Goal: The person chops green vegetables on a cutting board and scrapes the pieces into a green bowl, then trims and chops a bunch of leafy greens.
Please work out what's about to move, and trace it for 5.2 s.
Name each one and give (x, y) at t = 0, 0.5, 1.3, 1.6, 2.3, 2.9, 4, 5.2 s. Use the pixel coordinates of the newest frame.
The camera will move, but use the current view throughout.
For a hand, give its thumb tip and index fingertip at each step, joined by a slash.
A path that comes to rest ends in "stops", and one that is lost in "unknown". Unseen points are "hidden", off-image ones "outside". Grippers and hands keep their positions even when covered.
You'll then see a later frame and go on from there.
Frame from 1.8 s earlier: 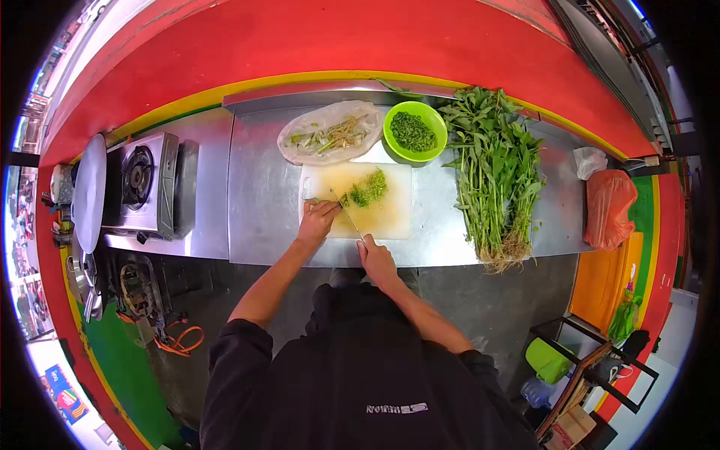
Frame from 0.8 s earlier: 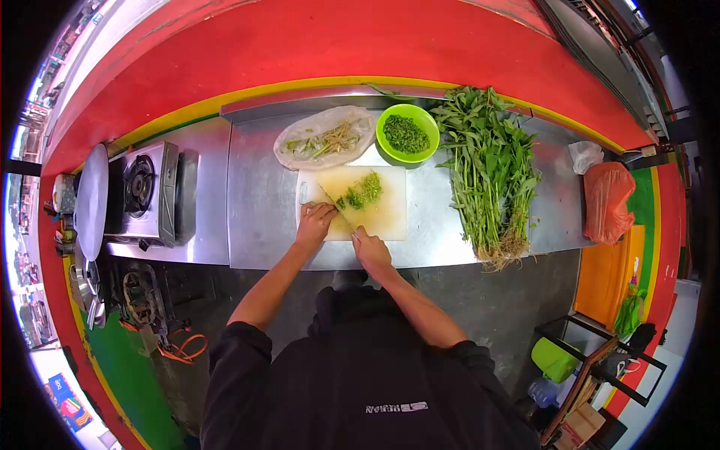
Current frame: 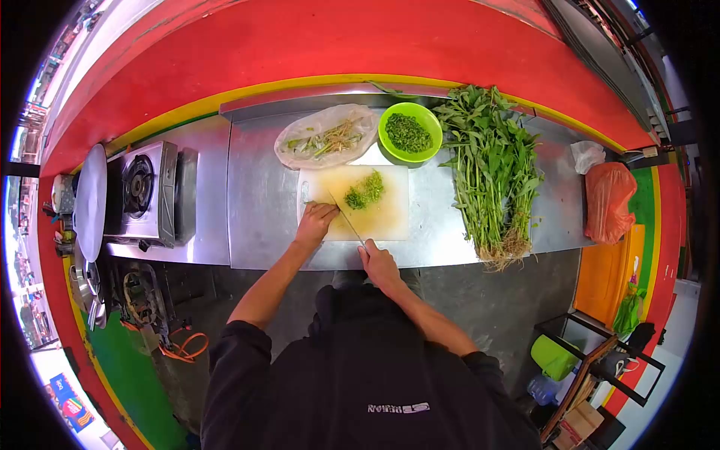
kitchen knife: (349, 222) (342, 210) (345, 216) (343, 216) (351, 208) (354, 220) (368, 218) (352, 224)
right hand: (360, 246)/(368, 245) (354, 235)/(362, 234) (357, 240)/(365, 240) (355, 240)/(364, 240) (357, 229)/(365, 230) (363, 243)/(370, 244) (376, 240)/(385, 241) (362, 243)/(371, 244)

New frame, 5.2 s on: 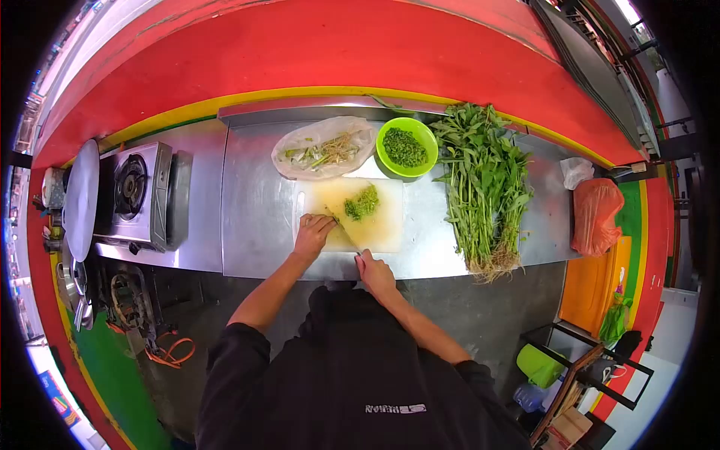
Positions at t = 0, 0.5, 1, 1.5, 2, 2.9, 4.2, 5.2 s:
right hand: (357, 255)/(365, 255) (354, 255)/(362, 256) (352, 248)/(359, 250) (351, 248)/(359, 249) (351, 253)/(359, 255) (348, 249)/(357, 249) (348, 253)/(357, 254) (345, 246)/(353, 246)

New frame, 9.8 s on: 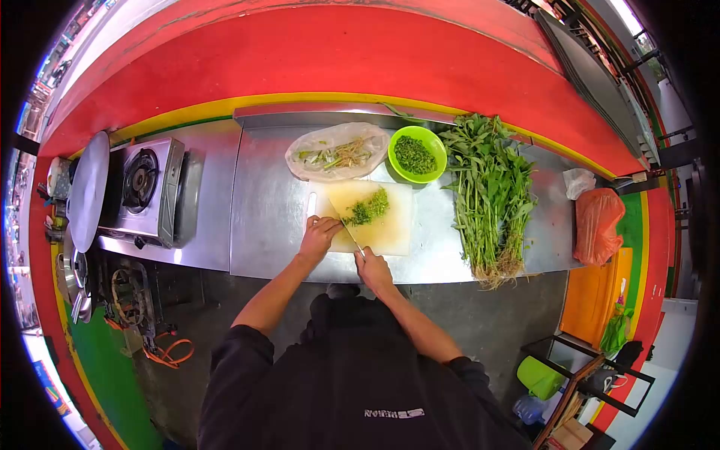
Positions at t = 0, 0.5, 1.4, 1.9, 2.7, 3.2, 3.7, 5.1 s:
kitchen knife: (349, 229) (347, 228) (346, 227) (346, 228) (357, 233) (362, 241) stops
right hand: (355, 250)/(364, 254) (354, 249)/(363, 252) (353, 248)/(362, 252) (353, 247)/(363, 251) (362, 252)/(371, 257) (363, 259)/(372, 264) stops

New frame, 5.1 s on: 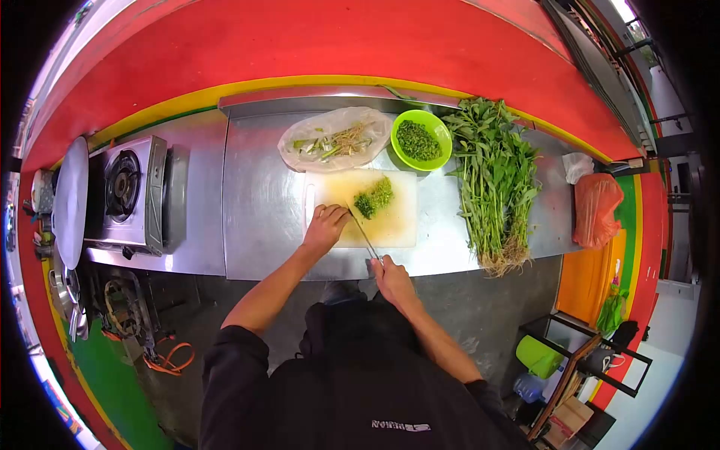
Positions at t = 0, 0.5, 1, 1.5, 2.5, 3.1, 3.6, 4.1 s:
kitchen knife: (366, 238) (367, 238) (370, 241) (367, 236) (359, 222) (356, 216) (355, 217) (356, 223)
right hand: (372, 257)/(382, 263) (375, 258)/(384, 264) (377, 258)/(384, 261) (376, 257)/(383, 259) (369, 245)/(375, 249) (362, 237)/(370, 243) (364, 239)/(372, 246) (364, 243)/(370, 252)

